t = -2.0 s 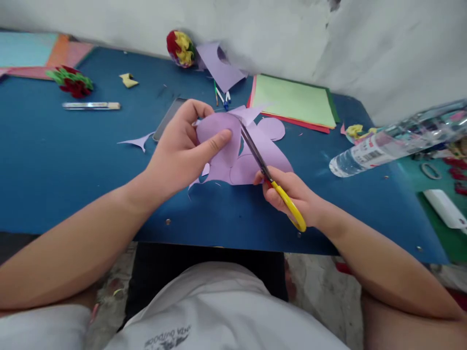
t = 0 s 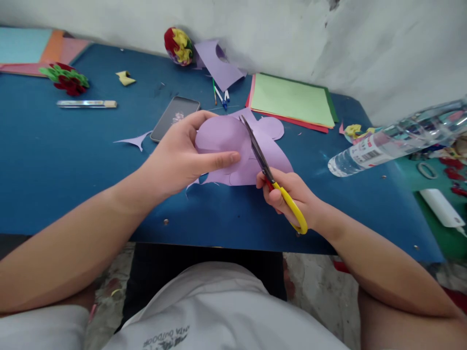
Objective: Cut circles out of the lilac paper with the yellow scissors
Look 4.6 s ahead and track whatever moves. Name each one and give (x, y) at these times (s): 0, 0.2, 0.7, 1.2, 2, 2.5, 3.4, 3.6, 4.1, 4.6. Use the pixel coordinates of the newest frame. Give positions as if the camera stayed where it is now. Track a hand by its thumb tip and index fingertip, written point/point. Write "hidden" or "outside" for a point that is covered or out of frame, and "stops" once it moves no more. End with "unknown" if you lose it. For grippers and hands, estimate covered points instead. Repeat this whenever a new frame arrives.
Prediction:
yellow-handled scissors: (272, 181) (273, 182) (274, 180) (273, 180) (274, 180) (273, 175) (276, 172) (276, 172) (289, 165) (303, 154)
large lilac paper circle: (221, 143) (222, 143) (221, 137) (220, 138) (218, 136) (214, 131) (217, 141) stops
lilac paper sheet with circular cutouts: (247, 169) (247, 169) (247, 169) (247, 169) (247, 169) (247, 169) (247, 169) (249, 169) (226, 63) (262, 149)
left hand: (254, 159)/(226, 133) (255, 162)/(232, 139) (248, 149)/(231, 145) (248, 142)/(226, 152) (242, 137)/(223, 151) (234, 130)/(213, 144) (236, 145)/(228, 149) (250, 145)/(241, 157) (222, 101)/(200, 81) (252, 167)/(248, 146)
right hand: (265, 194)/(259, 191) (266, 193)/(259, 191) (267, 190)/(261, 191) (266, 192)/(258, 190) (266, 193)/(262, 192) (262, 183)/(263, 187) (266, 181)/(262, 183) (263, 181)/(261, 183) (276, 166)/(268, 175) unknown

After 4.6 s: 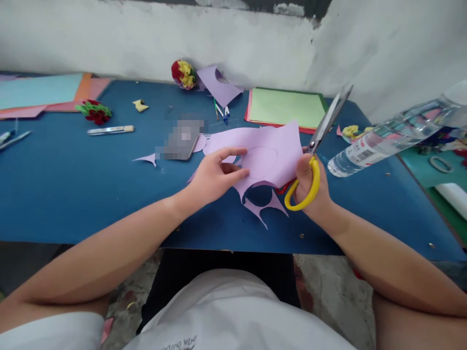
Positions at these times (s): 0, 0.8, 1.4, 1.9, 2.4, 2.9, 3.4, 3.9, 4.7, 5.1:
yellow-handled scissors: (297, 158) (317, 139) (316, 113) (340, 137) (451, 230) (285, 264) (263, 205) (268, 153) stops
lilac paper sheet with circular cutouts: (259, 157) (266, 180) (269, 188) (252, 152) (245, 196) (244, 132) (232, 118) (211, 106) (220, 119) (223, 127)
left hand: (252, 174)/(248, 155) (235, 179)/(267, 168) (255, 181)/(252, 168) (238, 141)/(235, 147) (240, 181)/(229, 176) (240, 120)/(214, 144) (220, 103)/(215, 142) (222, 123)/(212, 146) (230, 139)/(212, 164) (244, 146)/(221, 157)

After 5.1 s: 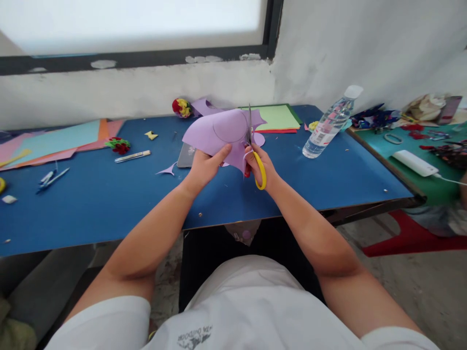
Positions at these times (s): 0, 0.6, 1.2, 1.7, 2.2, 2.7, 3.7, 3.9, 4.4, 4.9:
left hand: (237, 144)/(223, 156) (239, 144)/(226, 154) (239, 144)/(226, 152) (238, 143)/(225, 157) (238, 144)/(225, 155) (236, 143)/(224, 149) (229, 140)/(222, 151) (228, 138)/(221, 151) (223, 134)/(221, 141) (219, 131)/(217, 136)

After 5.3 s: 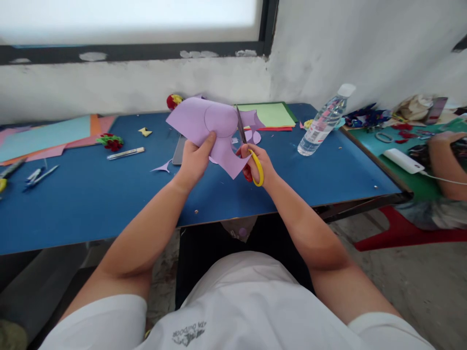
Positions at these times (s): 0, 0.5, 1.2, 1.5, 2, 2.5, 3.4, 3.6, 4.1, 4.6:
lilac paper sheet with circular cutouts: (214, 125) (212, 131) (208, 128) (211, 130) (225, 127) (219, 130) (208, 122) (211, 122) stops
left hand: (216, 128)/(215, 133) (198, 118)/(196, 120) (196, 119)/(188, 121) (198, 120)/(195, 121) (226, 144)/(228, 147) (217, 128)/(216, 131) (200, 120)/(204, 123) (206, 125)/(207, 126) (212, 128)/(209, 133) (216, 128)/(208, 142)

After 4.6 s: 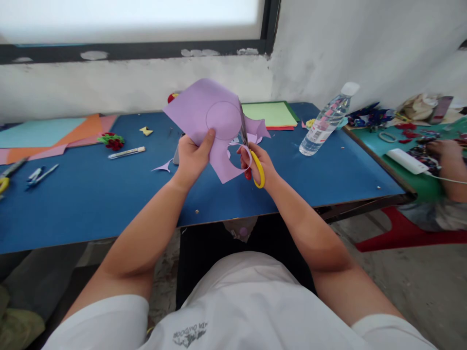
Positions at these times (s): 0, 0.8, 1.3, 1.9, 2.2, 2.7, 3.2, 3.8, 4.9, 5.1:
left hand: (217, 127)/(209, 142) (223, 130)/(212, 150) (222, 130)/(209, 150) (218, 126)/(209, 150) (218, 123)/(208, 148) (216, 122)/(207, 145) (208, 116)/(205, 135) (216, 122)/(202, 145) (212, 117)/(198, 141) (212, 116)/(199, 138)
right hand: (230, 143)/(239, 155) (236, 145)/(239, 152) (234, 146)/(237, 153) (236, 145)/(240, 153) (235, 148)/(239, 154) (235, 150)/(238, 155) (233, 148)/(239, 158) (241, 144)/(242, 156) stops

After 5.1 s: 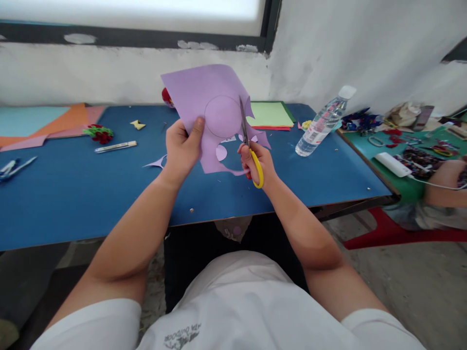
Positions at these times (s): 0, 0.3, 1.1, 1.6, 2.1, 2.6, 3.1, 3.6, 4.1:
left hand: (210, 111)/(195, 134) (205, 110)/(193, 132) (204, 111)/(193, 135) (198, 104)/(190, 132) (192, 102)/(189, 127) (202, 108)/(196, 127) (203, 110)/(186, 132) stops

